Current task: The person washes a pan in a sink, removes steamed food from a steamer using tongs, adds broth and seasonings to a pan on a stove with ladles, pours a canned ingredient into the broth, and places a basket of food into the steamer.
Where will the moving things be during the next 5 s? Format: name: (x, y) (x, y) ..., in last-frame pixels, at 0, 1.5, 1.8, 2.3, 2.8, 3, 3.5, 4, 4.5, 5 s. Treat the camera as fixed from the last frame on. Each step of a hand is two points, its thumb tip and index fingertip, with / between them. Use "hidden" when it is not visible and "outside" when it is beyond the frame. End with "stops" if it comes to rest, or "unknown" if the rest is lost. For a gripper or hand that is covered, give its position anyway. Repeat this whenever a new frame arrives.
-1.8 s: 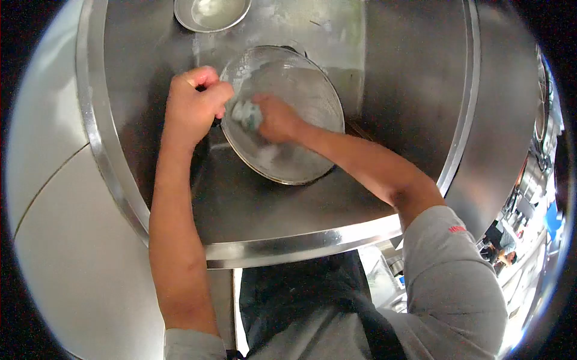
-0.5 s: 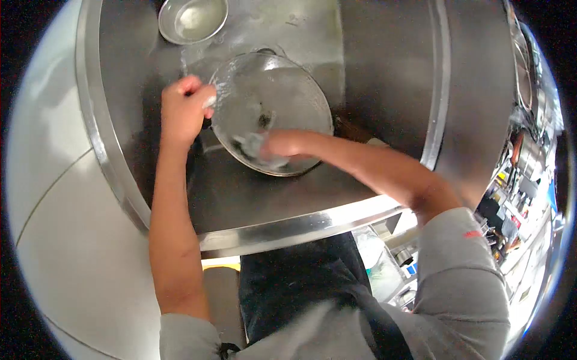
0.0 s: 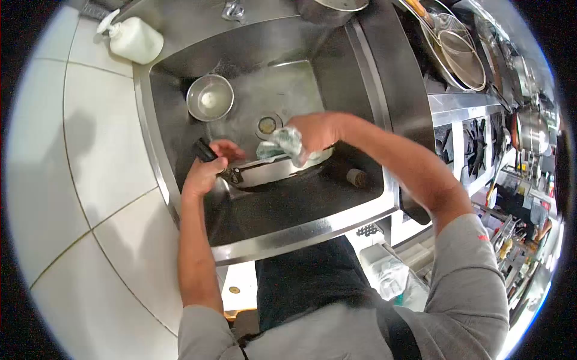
steel wok with black handle: (275, 166) (259, 153) (253, 139) (263, 92) (259, 97) (259, 96) (262, 89) (273, 102) (264, 91) (265, 93)
green scouring pad: (282, 144) (266, 96) (314, 48) outside stops
curved chrome faucet: (234, 11) (234, 11) (234, 11) outside outside outside outside stops
left hand: (222, 154)/(232, 147) (202, 182)/(205, 183) (188, 170)/(196, 170) (213, 108)/(222, 105) (216, 107)/(225, 103) (217, 106)/(223, 105) (232, 91)/(241, 86) (246, 67)/(262, 63) (214, 102)/(229, 96) (218, 102)/(232, 96)
right hand: (305, 169)/(288, 150) (269, 107)/(275, 94) (321, 52)/(337, 34) outside (230, 24)/(231, 24) (221, 20)/(225, 22) (240, 84)/(236, 90) (246, 69)/(241, 76) (229, 97)/(227, 83) (231, 96)/(244, 68)

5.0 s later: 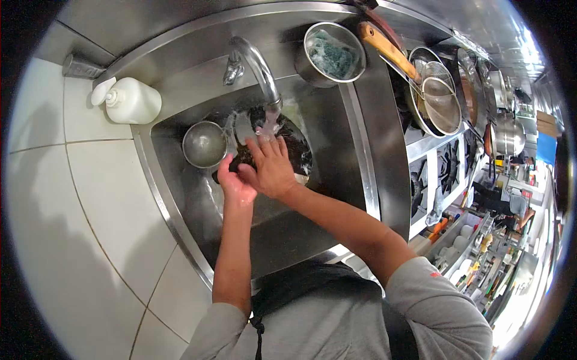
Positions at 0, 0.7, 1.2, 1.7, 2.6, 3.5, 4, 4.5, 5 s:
steel wok with black handle: (269, 151) (270, 144) (275, 160) (280, 147) (268, 168) (290, 163) (287, 158) (268, 169) (278, 155)
left hand: (226, 160)/(239, 154) (243, 150)/(246, 144) (296, 184)/(287, 186) (235, 197)/(257, 188) (177, 197)/(198, 199) (193, 173)/(215, 181) (190, 175)/(213, 180) (247, 165)/(239, 170) (237, 163)/(231, 160)
right hand: (244, 164)/(254, 135) (269, 131)/(276, 127) (312, 149)/(312, 154) (312, 188)/(318, 170) (303, 208)/(301, 216) (237, 189)/(236, 182) (236, 178)/(239, 165) (254, 114)/(245, 120) (275, 195)/(281, 192)

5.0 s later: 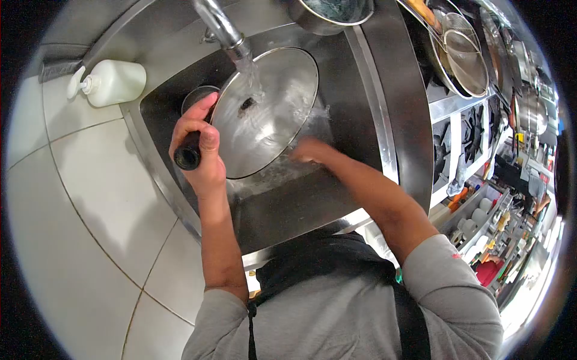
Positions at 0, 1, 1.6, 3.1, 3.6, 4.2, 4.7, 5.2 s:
steel wok with black handle: (263, 113) (296, 128) (268, 126) (256, 131) (261, 155) (245, 220) (266, 260) (435, 299)
curved chrome faucet: (220, 25) (220, 25) (220, 25) (220, 25) (222, 16) (212, 16) stops
left hand: (210, 128)/(210, 125) (217, 97)/(229, 92) (250, 122)/(239, 120) (218, 127)/(219, 134) (253, 155)/(239, 165) (217, 237)/(212, 234) outside (453, 331)/(458, 328)
right hand: (282, 157)/(289, 154) (357, 163)/(363, 146) (224, 73)/(219, 79) (263, 66)/(267, 65) (235, 54)/(236, 39) (373, 255)/(374, 238) (380, 288)/(385, 280) (396, 298)/(389, 287)

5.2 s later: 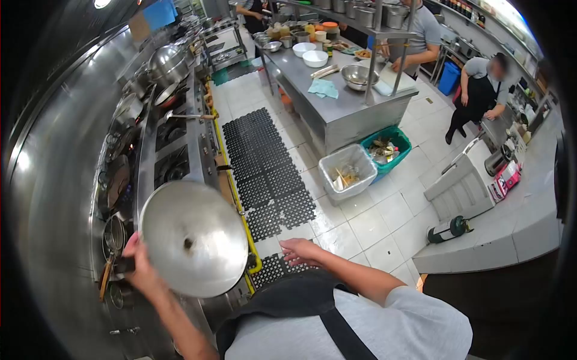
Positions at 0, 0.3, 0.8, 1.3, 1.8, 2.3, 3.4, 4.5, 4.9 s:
steel wok with black handle: (194, 239) (295, 167) (315, 120) (257, 125) (173, 223) (171, 227) stops
left hand: (141, 245)/(139, 238) (268, 176)/(263, 181) (237, 156)/(246, 138) (251, 154)/(254, 155) (204, 216)/(205, 214) (190, 207)/(192, 205) (205, 152)/(208, 156) (232, 172)/(237, 178) (225, 160)/(228, 166)
right hand: (281, 242)/(282, 246) (284, 199)/(274, 199) (323, 138)/(321, 135) (345, 174)/(350, 168) (307, 135)/(312, 137) (319, 89)/(326, 89) (323, 88)/(330, 88) (322, 68)/(328, 72) (322, 69)/(328, 71)

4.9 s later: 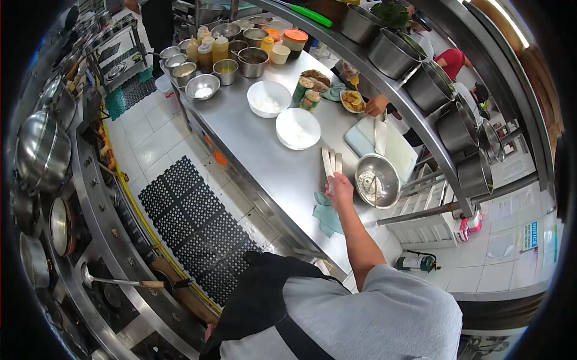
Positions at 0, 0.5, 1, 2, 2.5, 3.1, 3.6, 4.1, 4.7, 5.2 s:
bunch of spring rolls: (332, 165) (322, 168) (127, 258) (72, 319) (70, 329) stops
long steel ladle with wooden handle: (117, 282) (117, 282) (117, 282) (117, 282) (117, 282) (117, 282) (108, 277) (93, 302) (105, 285) (125, 262)
left hand: (213, 323)/(218, 323) (226, 329)/(229, 328) (259, 341)/(256, 338) (268, 353)/(267, 350) (263, 349)/(263, 345) (276, 353)/(278, 348) (290, 354)/(291, 349) (288, 353)/(289, 348) outside outside
right hand: (329, 177)/(334, 174) (333, 164)/(336, 160) (130, 243)/(130, 237) (69, 327)/(66, 321) (95, 340)/(96, 338) (157, 290)/(151, 268) (142, 289)/(144, 281) (121, 311)/(114, 304) (144, 296)/(147, 290) (168, 267)/(175, 261)

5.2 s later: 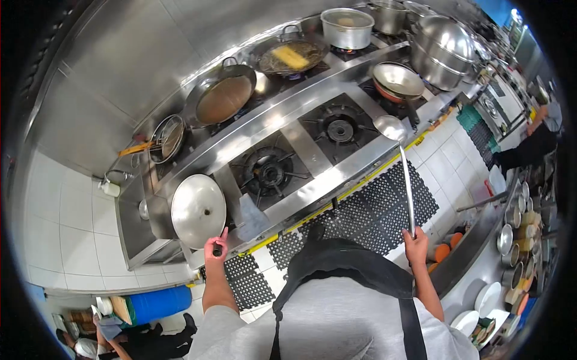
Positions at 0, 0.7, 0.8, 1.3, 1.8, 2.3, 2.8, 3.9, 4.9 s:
steel wok with black handle: (198, 211) (278, 188) (304, 167) (361, 129) (335, 127) (372, 76) (377, 49) (380, 45) (384, 44)
long steel ladle with wooden handle: (406, 180) (394, 141) (397, 117) (423, 64) (405, 34) (380, 20) (382, 13) (414, 36) (397, 19)
left hand: (214, 237)/(221, 229) (286, 235)/(293, 231) (307, 218)/(309, 219) (344, 168)/(346, 167) (346, 169)/(349, 167) (400, 104)/(403, 107) (399, 68)/(401, 70) (400, 63)/(401, 63) (405, 61)/(405, 62)
right hand: (406, 232)/(411, 240) (405, 199)/(405, 194) (410, 174)/(409, 169) (431, 96)/(426, 89) (417, 45)/(415, 46) (391, 18)/(393, 19) (396, 3)/(393, 9) (439, 40)/(431, 35) (414, 10)/(408, 16)

